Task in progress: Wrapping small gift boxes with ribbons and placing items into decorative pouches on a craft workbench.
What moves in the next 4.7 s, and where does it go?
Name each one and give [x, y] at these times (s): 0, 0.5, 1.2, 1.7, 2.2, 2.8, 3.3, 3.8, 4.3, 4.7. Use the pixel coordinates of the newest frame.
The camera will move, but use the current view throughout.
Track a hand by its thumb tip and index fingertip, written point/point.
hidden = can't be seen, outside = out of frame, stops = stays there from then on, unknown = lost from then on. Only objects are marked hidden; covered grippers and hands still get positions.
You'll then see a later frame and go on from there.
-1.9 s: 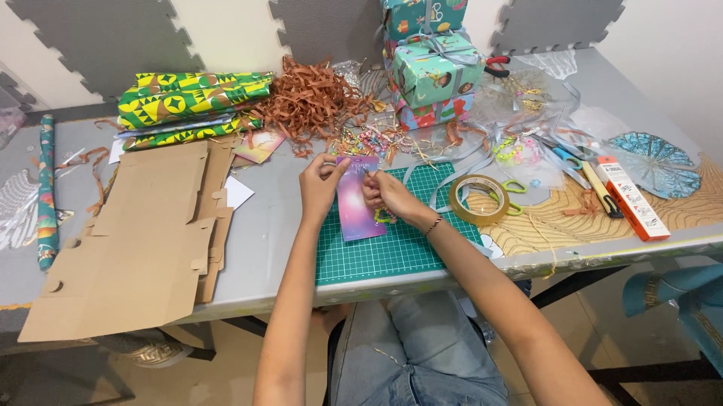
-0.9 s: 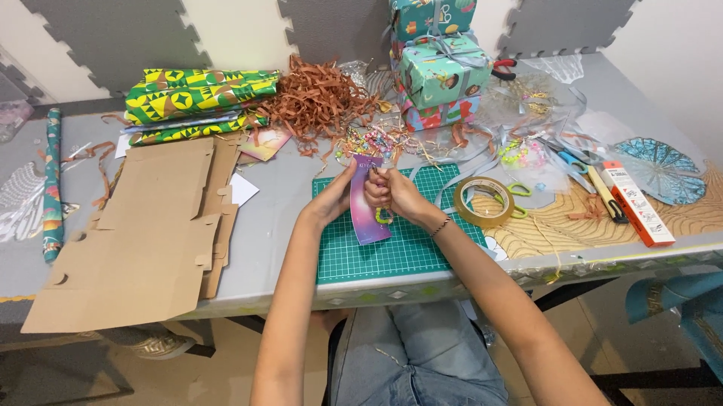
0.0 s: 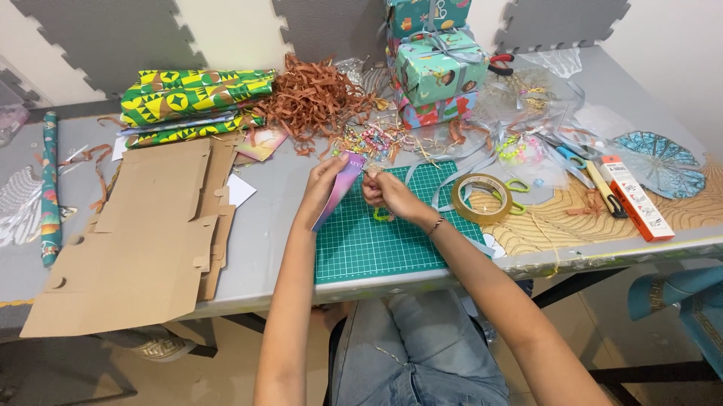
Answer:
purple keychain backing card: [340, 189] [337, 189] [339, 197] [340, 200] [339, 190] [342, 191] [358, 196] [335, 179] [343, 181] [347, 192]
yellow and pink beaded keychain: [382, 213] [382, 215] [390, 217] [392, 218] [385, 200] [360, 193] [378, 200] [349, 186] [356, 187] [359, 200]
left hand: [350, 153]/[354, 160] [348, 152]/[351, 161] [354, 159]/[349, 169] [354, 160]/[349, 171] [350, 151]/[355, 158] [331, 153]/[347, 155] [362, 166]/[358, 164] [321, 150]/[317, 151] [329, 154]/[324, 157] [343, 162]/[336, 163]
right hand: [370, 173]/[377, 191] [365, 174]/[377, 190] [369, 178]/[376, 191] [370, 180]/[373, 191] [364, 166]/[357, 185] [363, 172]/[363, 162] [365, 171]/[375, 169] [365, 174]/[364, 188] [520, 106]/[511, 109] [542, 118]/[557, 121]

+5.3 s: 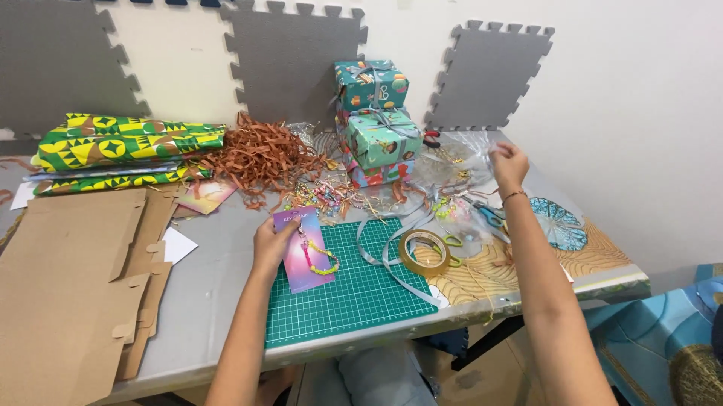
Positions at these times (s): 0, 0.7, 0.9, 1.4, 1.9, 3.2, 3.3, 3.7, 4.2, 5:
purple keychain backing card: [304, 250] [317, 258] [317, 257] [319, 255] [315, 251] [328, 244] [348, 234] [377, 196] [380, 192] [361, 190]
yellow and pink beaded keychain: [317, 258] [329, 268] [329, 266] [330, 267] [294, 268] [309, 253] [326, 254] [382, 216] [384, 213] [362, 214]
clear plastic pouch: [477, 158] [447, 155] [455, 142] [421, 124] [323, 188] [316, 217] [316, 238] [332, 244] [350, 268] [313, 275]
left hand: [305, 218]/[297, 220] [320, 227]/[314, 227] [320, 227]/[313, 227] [317, 223]/[315, 226] [296, 206]/[306, 210] [291, 209]/[309, 211] [266, 208]/[310, 210] [269, 219]/[309, 260] [273, 218]/[323, 280] [314, 232]/[314, 228]
right hand: [489, 152]/[496, 145] [458, 126]/[455, 116] [474, 124]/[472, 115] [437, 111]/[430, 104] [360, 181]/[355, 164] [320, 234]/[330, 228] [334, 222]/[344, 216] [371, 178]/[380, 183] [376, 172]/[383, 179] [369, 180]/[377, 184]

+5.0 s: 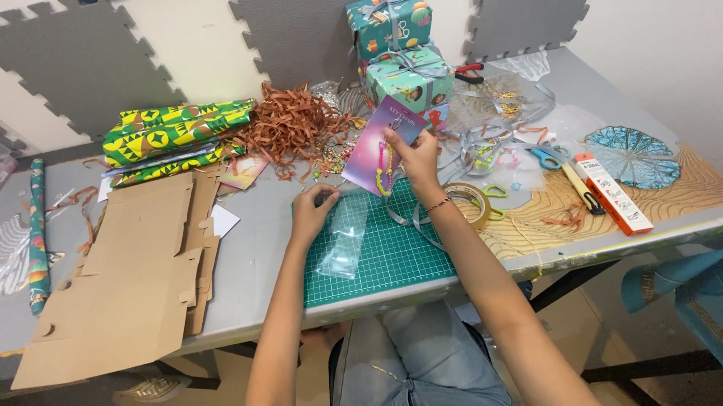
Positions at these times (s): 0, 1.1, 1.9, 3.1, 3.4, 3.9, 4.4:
purple keychain backing card: [381, 147] [363, 157] [373, 146] [344, 195] [355, 184] [367, 152] [364, 157]
yellow and pink beaded keychain: [384, 171] [372, 178] [383, 171] [358, 210] [371, 198] [374, 175] [374, 180]
clear plastic pouch: [343, 237] [357, 240] [286, 222] [312, 232] [341, 234] stops
left hand: [340, 195]/[340, 190] [340, 202]/[327, 181] [250, 181]/[292, 161] [294, 179]/[322, 166] [320, 177]/[329, 171] [337, 193]/[337, 180] [337, 192]/[333, 180]
right hand: [387, 135]/[398, 137] [362, 146]/[375, 140] [385, 139]/[392, 136] [340, 185]/[343, 173] [351, 173]/[358, 163] [377, 144]/[384, 140] [367, 146]/[376, 136]

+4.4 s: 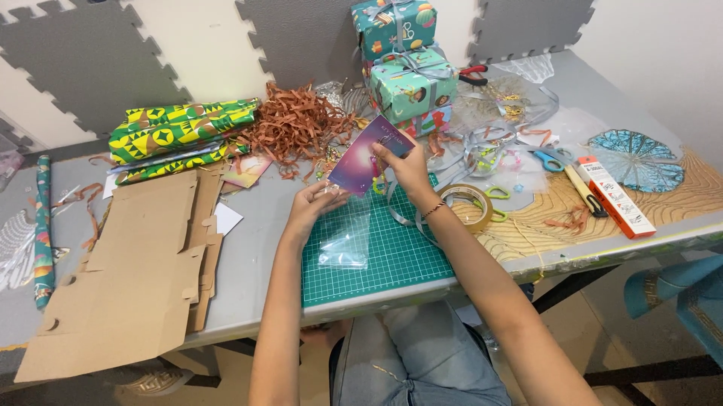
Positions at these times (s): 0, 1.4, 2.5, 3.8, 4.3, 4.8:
purple keychain backing card: [367, 157] [359, 175] [361, 172] [358, 155] [356, 159] [352, 171]
yellow and pink beaded keychain: [377, 179] [378, 192] [376, 190] [368, 176] [363, 180] [368, 188]
left hand: [340, 191]/[337, 179] [333, 184]/[338, 180] [334, 188]/[339, 178] [317, 180]/[323, 172] [313, 178]/[319, 169] [318, 180]/[323, 169]
right hand: [371, 145]/[380, 135] [356, 161]/[366, 156] [360, 160]/[365, 155] [368, 147]/[376, 138] [365, 150]/[373, 146] [355, 160]/[365, 159]

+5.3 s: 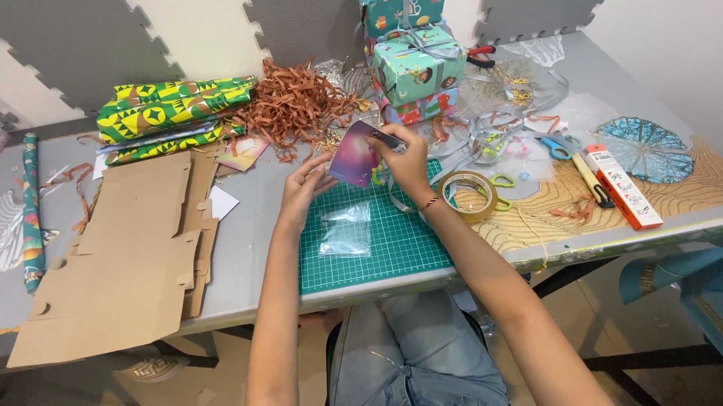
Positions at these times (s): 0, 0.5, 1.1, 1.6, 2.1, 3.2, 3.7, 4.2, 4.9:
purple keychain backing card: [357, 155] [352, 168] [357, 180] [354, 189] [354, 193] [350, 194] stops
yellow and pink beaded keychain: [378, 173] [371, 184] [370, 197] [370, 204] [354, 192] [345, 202] stops
clear plastic pouch: [345, 222] [342, 228] [340, 240] [329, 239] [330, 241] [328, 240] [332, 247] [342, 245] [338, 243]
left hand: [324, 166]/[330, 155] [325, 169]/[329, 158] [345, 197]/[337, 162] [352, 208]/[351, 196] [351, 212]/[346, 205] [326, 179]/[318, 186] [331, 187]/[325, 185] [325, 180]/[324, 187] [331, 181]/[338, 185]
right hand: [364, 138]/[372, 137] [354, 156]/[358, 149] [357, 168]/[373, 170] [356, 187]/[373, 182] [360, 197]/[367, 198] [372, 161]/[371, 161] [365, 164]/[359, 157] [360, 155]/[354, 148] [358, 158]/[351, 151]

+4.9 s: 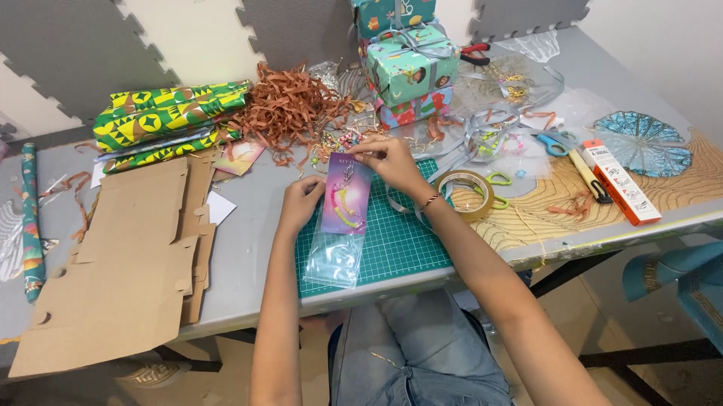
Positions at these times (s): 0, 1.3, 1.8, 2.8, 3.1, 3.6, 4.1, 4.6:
purple keychain backing card: [346, 194] [324, 236] [329, 220] [351, 211] [350, 207] [350, 206] [356, 206] [385, 194]
yellow and pink beaded keychain: [345, 205] [317, 243] [327, 229] [352, 218] [351, 216] [353, 214] [359, 214] [385, 199]
clear plastic pouch: [337, 244] [324, 233] [329, 217] [351, 212] [350, 208] [350, 206] [356, 206] [385, 194]
flat cardboard box blank: [113, 263] [113, 263] [113, 263] [113, 263] [113, 263] [113, 263] [113, 263] [132, 243]
left hand: [328, 182]/[336, 186] [320, 169]/[326, 174] [320, 171]/[316, 161] [330, 176]/[330, 170] [327, 175]/[326, 168] [320, 173]/[318, 169] [198, 312]/[173, 267] [100, 300]/[94, 347]
right hand: [354, 159]/[347, 151] [337, 200]/[334, 194] [343, 183]/[333, 157] [348, 169]/[341, 172] [361, 158]/[345, 163] [353, 169]/[346, 159] [353, 170]/[350, 163] [378, 156]/[375, 140]

